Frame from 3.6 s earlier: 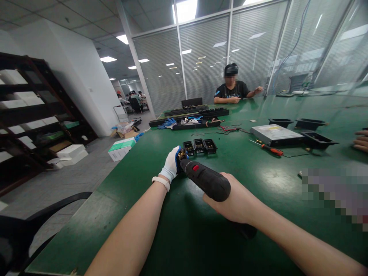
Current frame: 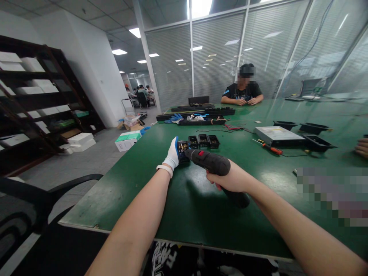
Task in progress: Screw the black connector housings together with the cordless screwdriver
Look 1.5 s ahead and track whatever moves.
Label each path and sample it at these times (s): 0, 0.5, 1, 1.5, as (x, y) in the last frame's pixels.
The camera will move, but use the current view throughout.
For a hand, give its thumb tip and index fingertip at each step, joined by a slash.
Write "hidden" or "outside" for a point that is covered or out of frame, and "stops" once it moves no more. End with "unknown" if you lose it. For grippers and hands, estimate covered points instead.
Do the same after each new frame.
black cordless screwdriver: (212, 163) (207, 159) (207, 165) (205, 166)

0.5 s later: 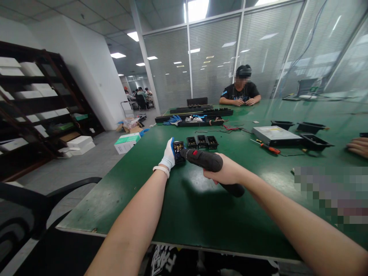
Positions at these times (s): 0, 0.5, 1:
right hand: (207, 177)/(208, 174) (206, 181)/(214, 179) (204, 182)/(212, 181)

